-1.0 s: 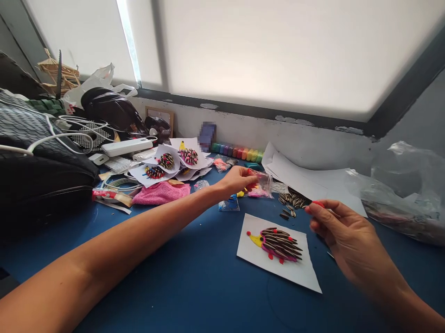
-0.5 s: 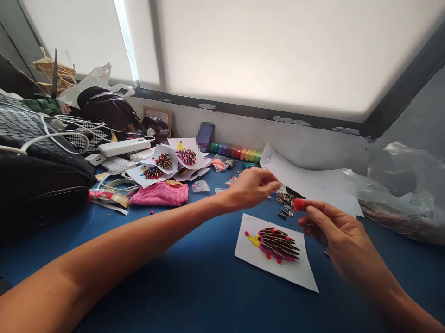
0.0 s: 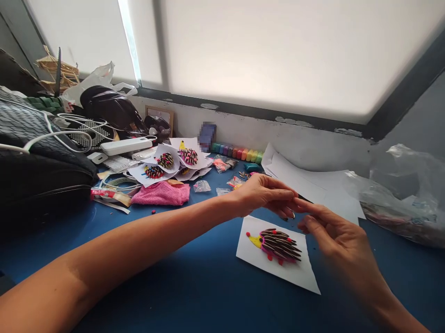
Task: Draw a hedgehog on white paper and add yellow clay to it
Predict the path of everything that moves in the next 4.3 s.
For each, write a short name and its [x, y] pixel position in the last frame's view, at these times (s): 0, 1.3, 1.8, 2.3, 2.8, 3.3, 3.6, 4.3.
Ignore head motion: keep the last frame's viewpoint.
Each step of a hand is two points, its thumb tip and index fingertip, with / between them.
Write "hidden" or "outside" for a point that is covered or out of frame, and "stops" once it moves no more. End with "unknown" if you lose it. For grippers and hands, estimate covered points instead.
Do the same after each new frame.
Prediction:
red clay lump: [295, 197] hidden hidden hidden hidden [297, 214] [290, 194] [294, 204]
left hand: [306, 194]/[300, 200] [302, 209]/[306, 207] [313, 191]/[347, 229] [317, 190]/[350, 232] [311, 197]/[332, 228] [314, 204]/[295, 220] [301, 194]/[293, 198] [306, 197]/[291, 214]
right hand: [301, 214]/[292, 204] [315, 201]/[312, 215] [299, 216]/[300, 195] [305, 216]/[307, 190] [298, 218]/[296, 193] [306, 214]/[299, 212] [306, 212]/[304, 227] [307, 212]/[303, 218]

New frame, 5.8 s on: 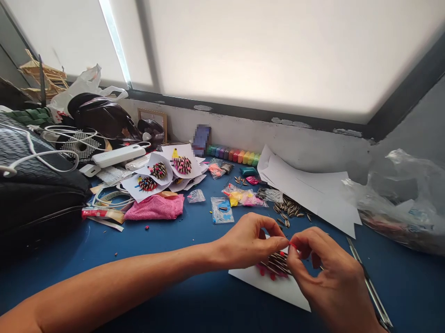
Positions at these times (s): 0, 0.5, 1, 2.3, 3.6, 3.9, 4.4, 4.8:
red clay lump: [287, 246] [269, 212] [265, 206] [267, 214] hidden hidden hidden hidden
small red clay ball: hidden [295, 239] [290, 238] [287, 252] [280, 263] stops
left hand: [295, 242]/[285, 248] [283, 220]/[268, 211] [271, 208]/[259, 204] [275, 210]/[272, 218] [277, 225]/[272, 222] [275, 235]/[269, 234] [270, 244]/[269, 243] [266, 250]/[270, 253]
right hand: [293, 243]/[296, 256] [296, 233]/[294, 243] [289, 239]/[289, 245] [290, 254]/[285, 261] [277, 262]/[269, 261] [278, 258]/[277, 266] [281, 256]/[276, 263] [282, 256]/[279, 265]

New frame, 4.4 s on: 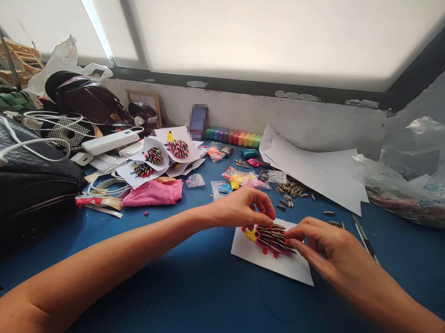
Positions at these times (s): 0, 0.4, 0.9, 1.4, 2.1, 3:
left hand: [274, 225]/[273, 224] [270, 231]/[274, 234] [266, 229]/[276, 234] [271, 235]/[279, 237] [273, 229]/[284, 235] [255, 203]/[264, 206]
right hand: [286, 237]/[280, 243] [287, 237]/[283, 245] [288, 238]/[282, 246] [287, 238]/[281, 244] [287, 237]/[282, 243] [306, 227]/[306, 237]

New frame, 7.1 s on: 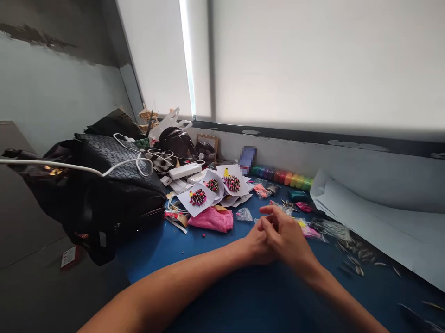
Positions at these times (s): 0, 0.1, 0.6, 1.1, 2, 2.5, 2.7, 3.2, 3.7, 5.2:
blank white paper sheet: [379, 225] [379, 225] [379, 225] [379, 225] [381, 230] [402, 220] [415, 229] [322, 261] [336, 322] [330, 292]
left hand: [294, 242]/[294, 232] [293, 243]/[293, 234] [287, 241]/[299, 232] [321, 253]/[326, 243] [357, 247]/[359, 236] [360, 196]/[366, 199] [354, 208]/[354, 209] [298, 255]/[302, 256] [292, 296]/[299, 298] [312, 323]/[324, 297]
right hand: [254, 218]/[255, 209] [280, 233]/[279, 232] [348, 283]/[348, 274] [335, 285]/[336, 277] [334, 288]/[337, 279] [336, 288]/[337, 277] [336, 287]/[338, 274] [334, 293]/[335, 279] [379, 305]/[358, 275] [357, 309]/outside

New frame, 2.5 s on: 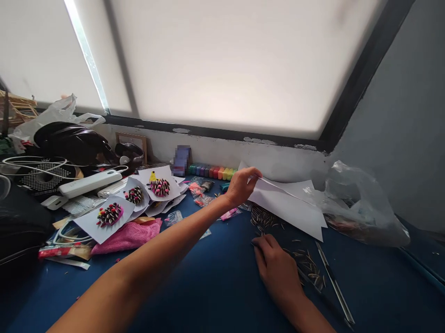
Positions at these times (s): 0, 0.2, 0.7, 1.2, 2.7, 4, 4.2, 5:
blank white paper sheet: [280, 188] [280, 193] [237, 235] [238, 281] [241, 257] [235, 257] [233, 244] [238, 238]
left hand: [258, 176]/[261, 178] [249, 186]/[250, 188] [214, 239]/[217, 238] [208, 278]/[213, 277] [225, 292]/[236, 264] [222, 249]/[222, 231] [220, 244]/[219, 231] [213, 233]/[210, 243]
right hand: [248, 251]/[251, 242] [249, 250]/[251, 239] [246, 256]/[248, 244] [269, 251]/[261, 235] [253, 263]/[260, 279] [260, 252]/[244, 248] [243, 267]/[237, 267] [264, 248]/[265, 243]

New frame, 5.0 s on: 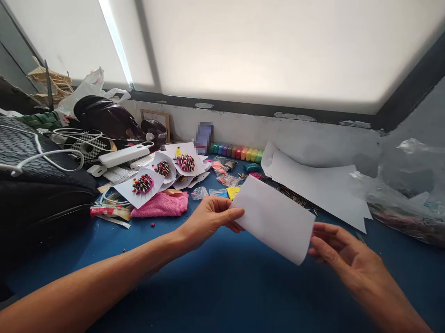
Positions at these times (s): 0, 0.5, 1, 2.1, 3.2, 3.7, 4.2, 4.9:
blank white paper sheet: [273, 219] [277, 231] [277, 236] [277, 251] [260, 253] [266, 256] [261, 255] [259, 257]
left hand: [250, 210]/[244, 220] [255, 220]/[249, 227] [253, 217]/[243, 226] [258, 226]/[252, 223] [234, 218]/[243, 213] [272, 301]/[270, 247] [265, 297]/[271, 246] [257, 274]/[266, 238]
right hand: [309, 233]/[304, 228] [302, 231]/[304, 229] [298, 241]/[297, 244] [304, 239]/[302, 250] [281, 239]/[286, 253] [282, 240]/[286, 254] [260, 262]/[257, 234] [245, 276]/[256, 234]

